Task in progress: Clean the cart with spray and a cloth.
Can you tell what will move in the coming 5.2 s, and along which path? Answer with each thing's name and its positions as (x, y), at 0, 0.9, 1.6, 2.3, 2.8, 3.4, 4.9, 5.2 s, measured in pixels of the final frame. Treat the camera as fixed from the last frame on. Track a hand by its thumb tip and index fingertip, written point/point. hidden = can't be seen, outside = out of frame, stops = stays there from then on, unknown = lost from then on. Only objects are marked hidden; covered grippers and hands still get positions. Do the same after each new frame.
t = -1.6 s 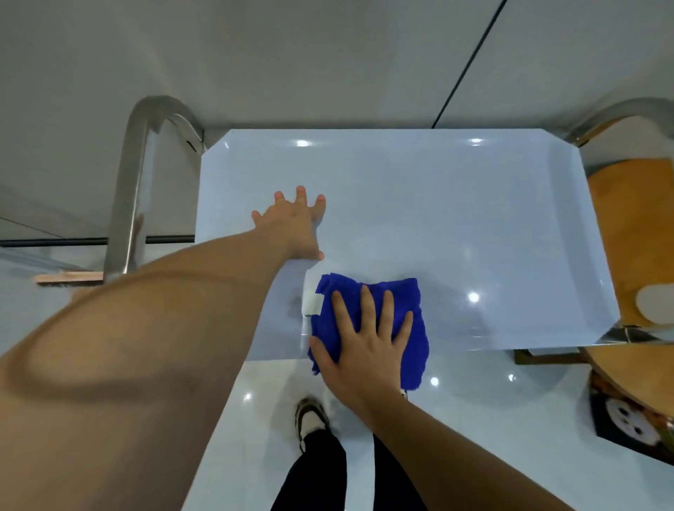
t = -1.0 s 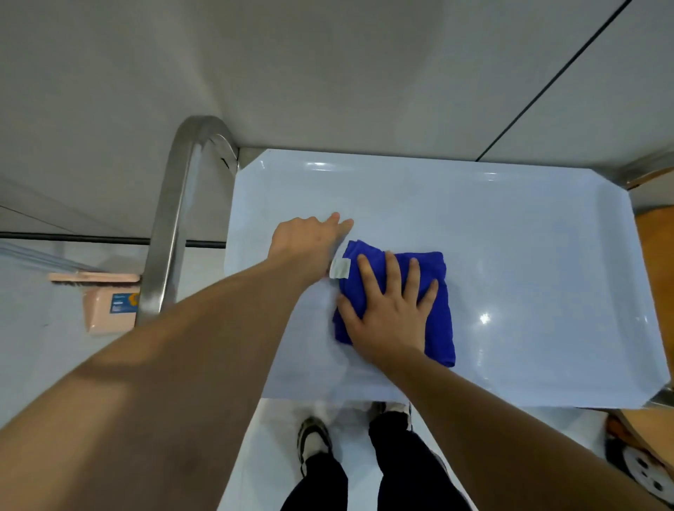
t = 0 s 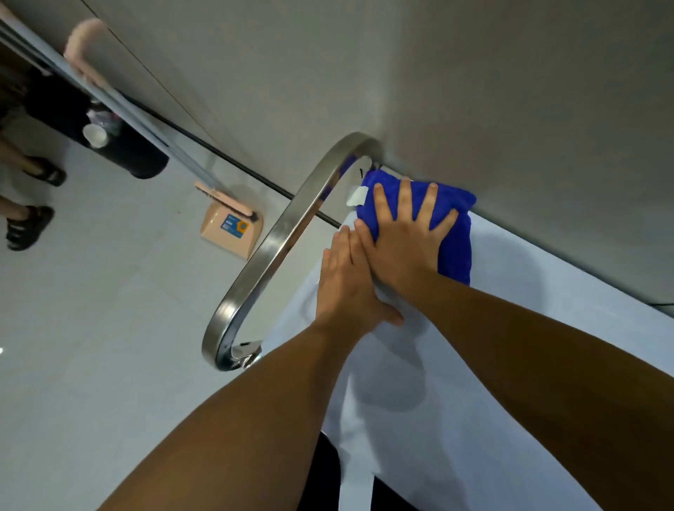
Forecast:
blue cleaning cloth: (417, 225) (354, 295) (314, 403) (363, 397) (388, 263) (391, 237) outside outside
left hand: (404, 313)/(353, 222) (299, 386)/(285, 369) (244, 420)/(248, 407) (310, 371)/(318, 364) (364, 336)/(332, 265) (364, 333)/(338, 255) outside/(630, 456) (584, 481)/(592, 435)
right hand: (357, 221)/(382, 184) (296, 303)/(314, 262) (259, 415)/(265, 364) (313, 398)/(331, 351) (343, 250)/(370, 218) (350, 219)/(385, 191) outside (633, 453)/outside

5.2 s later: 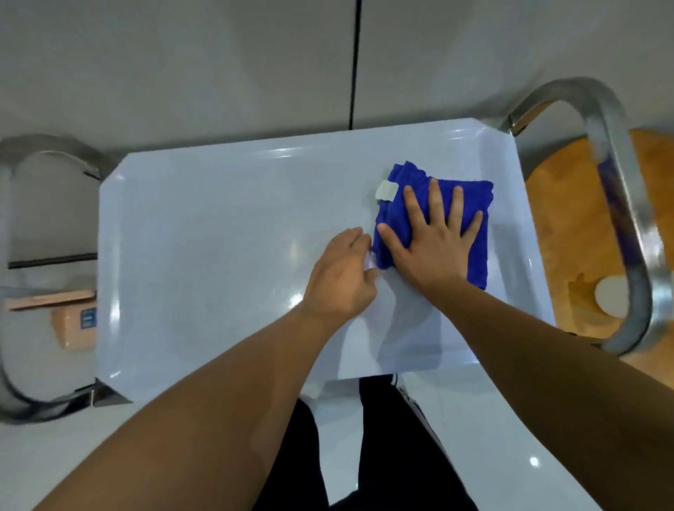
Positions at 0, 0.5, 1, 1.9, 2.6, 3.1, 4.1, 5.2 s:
blue cleaning cloth: (434, 224) (244, 253) (133, 296) (381, 280) (517, 315) (408, 338) (141, 390) (162, 389)
left hand: (375, 265)/(367, 234) (187, 325)/(182, 322) (177, 378)/(182, 354) (379, 378)/(370, 347) (398, 363)/(393, 324) (298, 364)/(311, 353) (90, 478)/(97, 457) (1, 402)/(18, 391)
right hand: (386, 224)/(413, 186) (193, 270)/(216, 223) (85, 315)/(94, 269) (349, 293)/(355, 253) (483, 324)/(505, 294) (374, 340)/(403, 324) (126, 426)/(97, 395) (170, 433)/(125, 411)

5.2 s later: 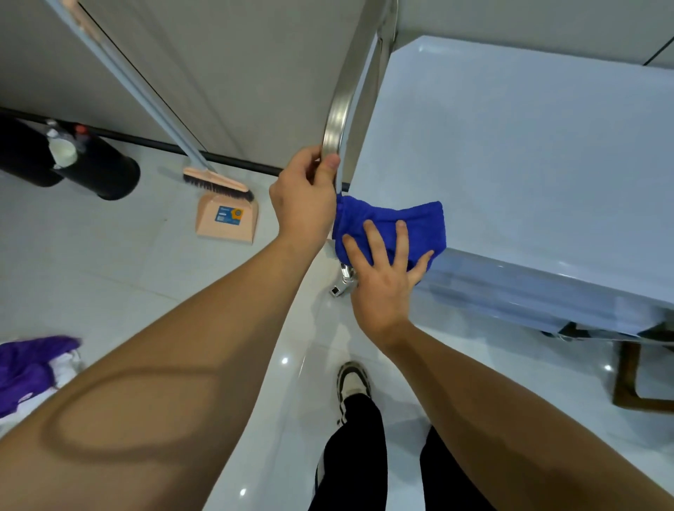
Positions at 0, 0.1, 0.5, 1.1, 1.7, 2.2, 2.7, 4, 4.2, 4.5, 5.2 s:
blue cleaning cloth: (390, 232) (385, 255) (405, 302) (408, 272) (399, 232) (395, 198) (397, 194) (410, 171) (411, 199) (413, 244) (441, 256)
left hand: (328, 153)/(335, 155) (329, 153)/(333, 159) (332, 277)/(330, 274) (372, 268)/(382, 257) (371, 218)/(374, 221) (372, 220)/(377, 220) (379, 228)/(379, 226) (386, 221)/(382, 222) (381, 218)/(380, 219) (384, 219)/(386, 230) (400, 235)/(401, 228)
right hand: (371, 279)/(354, 236) (375, 298)/(355, 262) (403, 346)/(385, 311) (384, 280)/(383, 250) (371, 231)/(376, 204) (372, 191)/(387, 168) (376, 187)/(377, 172) (379, 177)/(385, 157) (379, 209)/(386, 184) (383, 250)/(388, 225) (410, 248)/(420, 225)

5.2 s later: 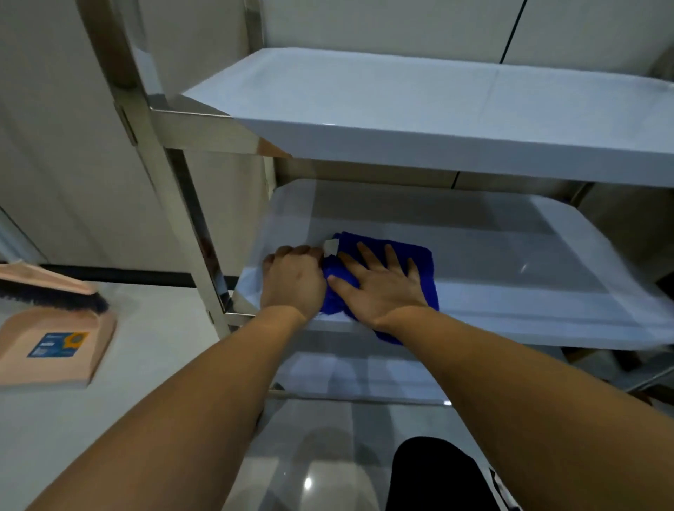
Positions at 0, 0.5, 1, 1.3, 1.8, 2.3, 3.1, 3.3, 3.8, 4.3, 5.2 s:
blue cleaning cloth: (380, 282) (374, 229) (367, 195) (369, 204) (409, 277) (482, 307) (446, 215) (441, 202) (458, 229) (536, 311) (546, 244)
left hand: (313, 264)/(315, 264) (330, 265)/(319, 273) (335, 263)/(320, 275) (332, 264)/(319, 279) (334, 261)/(322, 267) (409, 271)/(399, 264) (428, 268)/(412, 272) (428, 270)/(411, 275) (423, 272)/(408, 285) (442, 278)/(429, 262) (509, 261)/(492, 241)
right hand: (332, 273)/(340, 248) (334, 230)/(343, 207) (332, 194)/(342, 178) (334, 204)/(343, 189) (367, 284)/(371, 253) (444, 304)/(450, 273) (413, 212)/(427, 193) (409, 200)/(423, 182) (427, 231)/(436, 211) (502, 307)/(505, 277) (514, 234)/(524, 216)

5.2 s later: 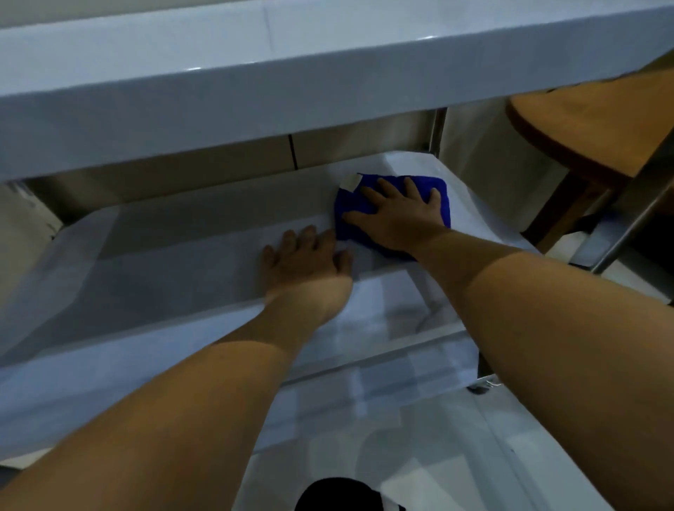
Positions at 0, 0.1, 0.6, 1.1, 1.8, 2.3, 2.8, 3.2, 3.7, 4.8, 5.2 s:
blue cleaning cloth: (393, 212) (387, 196) (381, 172) (430, 254) (479, 253) (422, 178) (408, 166) (348, 186) (195, 213) (185, 255) (371, 218)
left hand: (343, 248)/(330, 226) (345, 249)/(330, 226) (347, 247)/(330, 225) (347, 249)/(329, 227) (404, 252)/(408, 249) (410, 258)/(400, 220) (412, 259)/(401, 223) (373, 234)/(377, 237) (64, 334)/(70, 317) (90, 334)/(80, 330) (372, 295)/(331, 275)
right hand: (349, 211)/(365, 183) (344, 196)/(362, 172) (342, 176)/(359, 154) (385, 261)/(399, 225) (430, 246)/(445, 212) (383, 178)/(399, 157) (371, 170)/(384, 149) (309, 196)/(323, 171) (139, 233)/(164, 200) (142, 274)/(162, 237) (336, 225)/(351, 196)

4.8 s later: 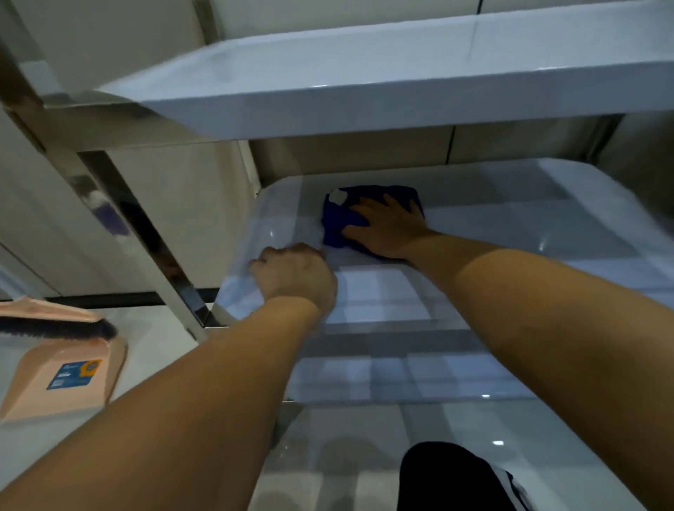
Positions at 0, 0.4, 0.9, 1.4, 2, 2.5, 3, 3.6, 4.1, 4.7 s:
blue cleaning cloth: (373, 219) (541, 211) (610, 210) (670, 253) (567, 265) (435, 272) (265, 301) (260, 335) (319, 370) (309, 348)
left hand: (319, 262)/(303, 260) (559, 273)/(505, 254) (563, 268)/(520, 239) (560, 268)/(518, 243) (497, 239)/(503, 231) (308, 278)/(310, 277) (187, 360)/(197, 346) (256, 405)/(247, 376) (282, 413)/(285, 396) (293, 384)/(276, 353)
right hand: (345, 227)/(351, 203) (509, 212)/(517, 190) (575, 207)/(586, 190) (623, 252)/(638, 231) (517, 266)/(525, 251) (382, 275)/(402, 258) (216, 348)/(235, 302) (258, 374)/(250, 369) (320, 388)/(309, 370) (284, 371)/(280, 343)

